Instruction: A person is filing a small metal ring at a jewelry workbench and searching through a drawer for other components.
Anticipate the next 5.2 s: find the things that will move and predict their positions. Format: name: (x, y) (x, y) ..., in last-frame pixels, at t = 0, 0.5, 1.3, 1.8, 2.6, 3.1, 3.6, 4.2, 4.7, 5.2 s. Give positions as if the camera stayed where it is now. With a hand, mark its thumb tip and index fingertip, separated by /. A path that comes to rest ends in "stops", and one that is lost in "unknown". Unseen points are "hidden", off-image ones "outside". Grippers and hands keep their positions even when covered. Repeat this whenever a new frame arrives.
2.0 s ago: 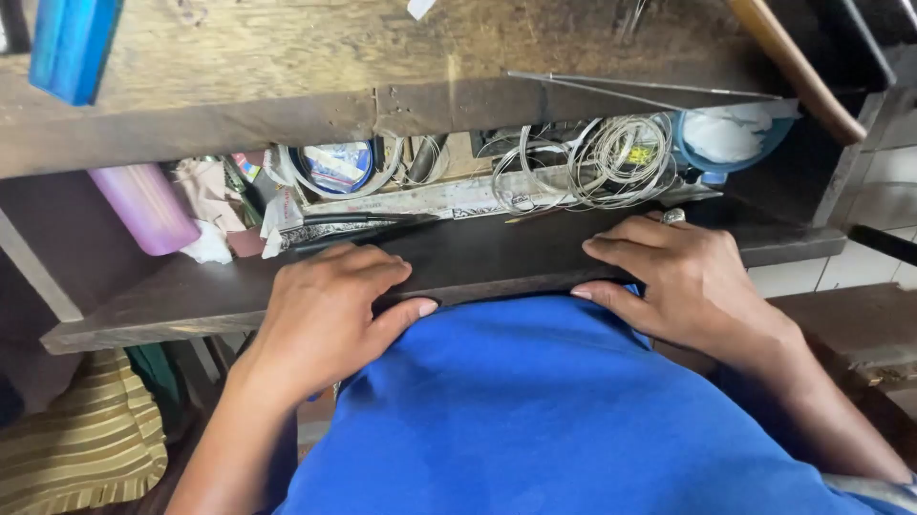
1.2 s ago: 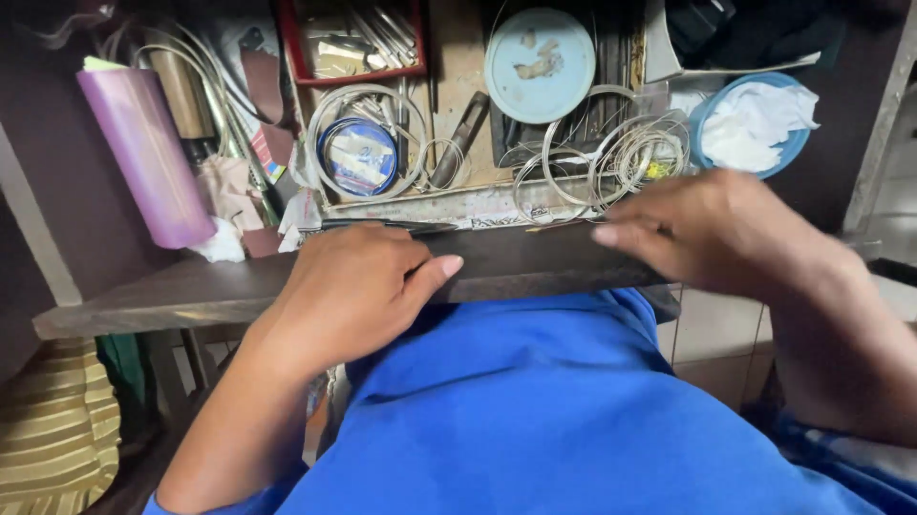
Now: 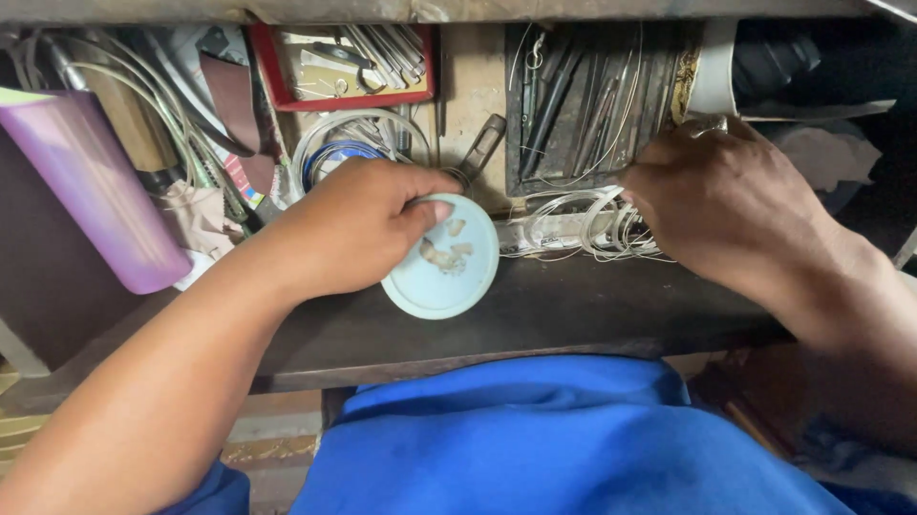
round light blue lidded container: (440, 256) (436, 228) (470, 220) (464, 222) (460, 222) (468, 228) (479, 234) stops
short dark metal punch: hidden hidden hidden hidden hidden (555, 100) (544, 174) (509, 192) stops
left hand: (436, 205)/(456, 191) (403, 205)/(431, 168) (440, 195)/(451, 166) (438, 193)/(453, 170) (429, 198)/(443, 178) (452, 189)/(452, 167) (539, 204)/(551, 157) (520, 204)/(494, 212) stops
right hand: (665, 185)/(679, 200) (677, 137)/(617, 131) (626, 88)/(612, 57) (590, 148)/(538, 118) (599, 85)/(569, 55) (565, 134)/(574, 148) (551, 190)/(553, 183) (605, 137)/(616, 73) (635, 66)/(621, 51) (646, 65)/(641, 60)

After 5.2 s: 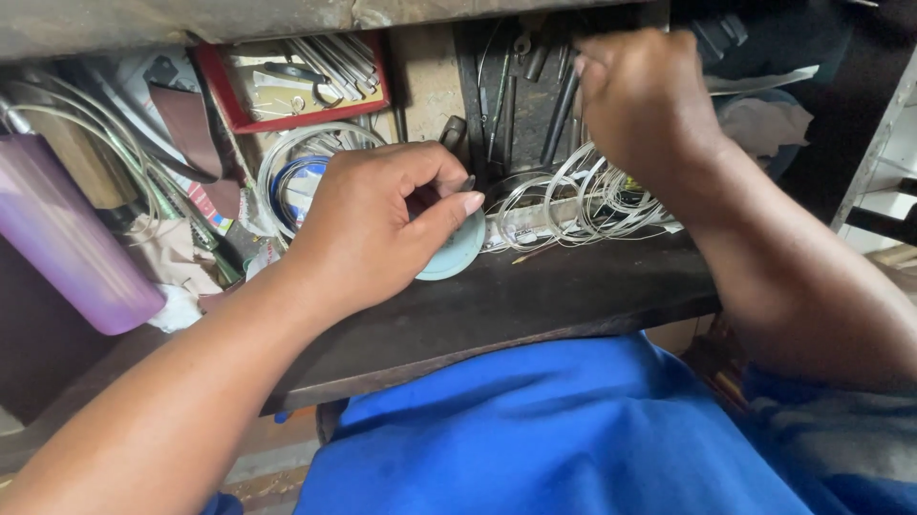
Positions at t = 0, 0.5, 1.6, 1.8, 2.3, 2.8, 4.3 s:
left hand: (475, 198)/(450, 210) (481, 197)/(452, 210) (465, 179)/(444, 192) (459, 172)/(442, 185) (462, 172)/(444, 188) (462, 172)/(442, 189) (465, 162)/(440, 188)
right hand: (584, 58)/(579, 54) (551, 52)/(557, 109) (596, 148)/(605, 187) (626, 160)/(647, 214) (639, 156)/(669, 197) (606, 164)/(638, 194) (644, 143)/(598, 114)

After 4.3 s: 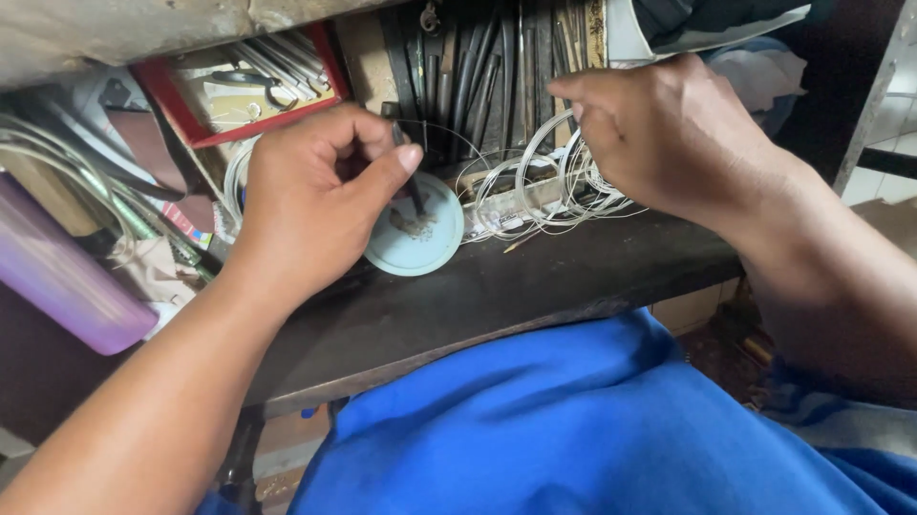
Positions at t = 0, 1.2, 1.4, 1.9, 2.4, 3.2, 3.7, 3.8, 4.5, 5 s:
round light blue lidded container: (414, 226) (396, 230) (446, 144) (370, 148) (350, 169) stops
thick coil of silver wire: (284, 183) (265, 212) (250, 224) (54, 278) (255, 281) (187, 343) stops
red tray with silver strips: (244, 80) (244, 80) (244, 80) (244, 80) (238, 61) (327, 169) (287, 158) (287, 158) (372, 204) (256, 248)
smartphone in blue case: hidden hidden hidden hidden hidden (212, 82) (60, 75) hidden hidden hidden
left hand: (411, 149)/(385, 180) (232, 225)/(213, 189) (223, 219)/(210, 230) (49, 205)/(66, 252) (222, 233)/(230, 248) (117, 155)/(53, 115) outside unknown
right hand: (606, 109)/(557, 82) (435, 201)/(442, 182) (490, 110)/(499, 96) (403, 139)/(398, 125) (313, 58)/(330, 94) (387, 159)/(407, 117) (299, 4)/(351, 98) (321, 35)/(319, 50) (447, 157)/(432, 132) (333, 170)/(320, 127)

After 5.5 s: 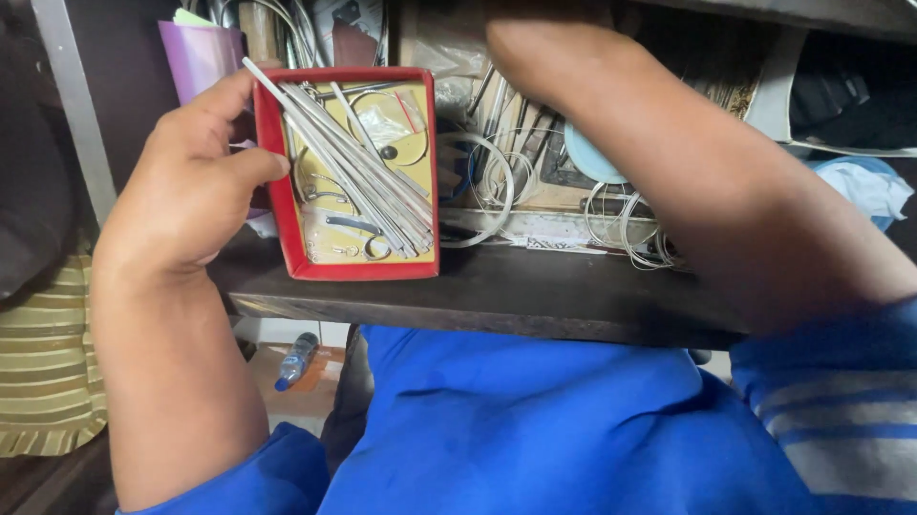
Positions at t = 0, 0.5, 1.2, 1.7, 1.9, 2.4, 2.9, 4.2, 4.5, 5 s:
round light blue lidded container: (609, 140) (609, 140) (609, 140) (609, 140) (609, 140) (609, 140) (609, 140) (609, 140) (609, 140) (634, 127)
red tray with silver strips: (352, 173) (349, 172) (403, 179) (385, 164) (495, 168) (558, 159) (541, 149) (488, 63) stops
yellow bowl holding a white cup and bag: hidden hidden hidden hidden hidden hidden hidden (567, 122) (532, 137) (469, 180)
left hand: (271, 167)/(312, 89) (268, 166)/(307, 88) (315, 170)/(365, 81) (299, 178)/(311, 72) (402, 163)/(409, 48) (478, 162)/(485, 48) (455, 154)/(451, 44) (504, 139)/(486, 61) (483, 130)/(504, 71) (428, 157)/(455, 112)
right hand: (515, 56)/(525, 81) (561, 147)/(505, 110) (595, 163)/(548, 125) (647, 127)/(590, 106) (633, 172)/(611, 136) (532, 198)/(583, 170) (569, 170)/(580, 175) (616, 184)/(599, 170) (585, 209)/(571, 182) (595, 189)/(631, 94)

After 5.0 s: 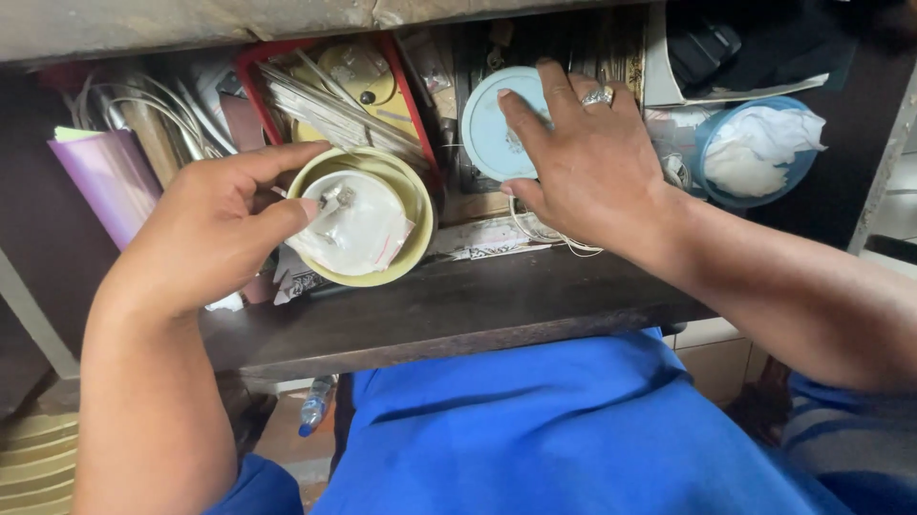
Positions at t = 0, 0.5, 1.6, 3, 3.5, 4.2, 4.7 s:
round light blue lidded container: (516, 123) (495, 159) hidden hidden hidden hidden hidden
yellow bowl holding a white cup and bag: (360, 216) (369, 244) (371, 251) (357, 238) (368, 232) (335, 176) (347, 176)
left hand: (303, 207)/(331, 154) (313, 231)/(357, 177) (319, 237)/(355, 184) (304, 229)/(329, 169) (322, 224)/(345, 166) (288, 178)/(283, 180) (257, 175)/(248, 148)
right hand: (507, 188)/(510, 90) (485, 101)/(483, 53) (451, 155)/(457, 134) (574, 148)/(519, 112) (510, 129)/(519, 98) (519, 180)/(519, 160) (512, 223)/(513, 191)

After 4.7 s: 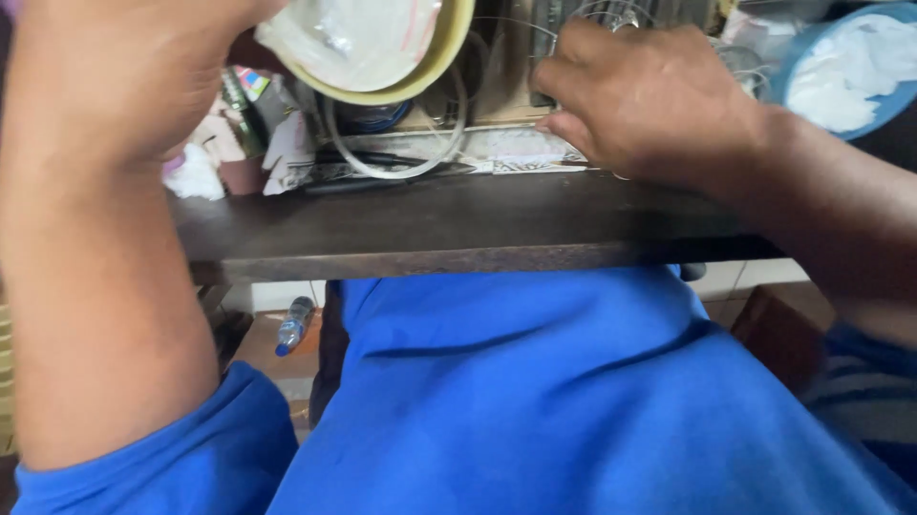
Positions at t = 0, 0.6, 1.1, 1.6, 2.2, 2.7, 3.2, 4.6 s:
yellow bowl holding a white cup and bag: (361, 21) (420, 31) (442, 27) (438, 16) (443, 10) (453, 14) (450, 12) outside
tangled bundle of thin wire loops: (652, 117) (676, 110) stops
left hand: outside (349, 25)/outside (371, 25)/outside (370, 14)/outside (367, 13)/outside (383, 14)/outside (379, 9)/outside (496, 93)/(498, 5)
right hand: (551, 128)/(557, 86) (763, 141)/(755, 142) (775, 75)/(713, 64) unknown

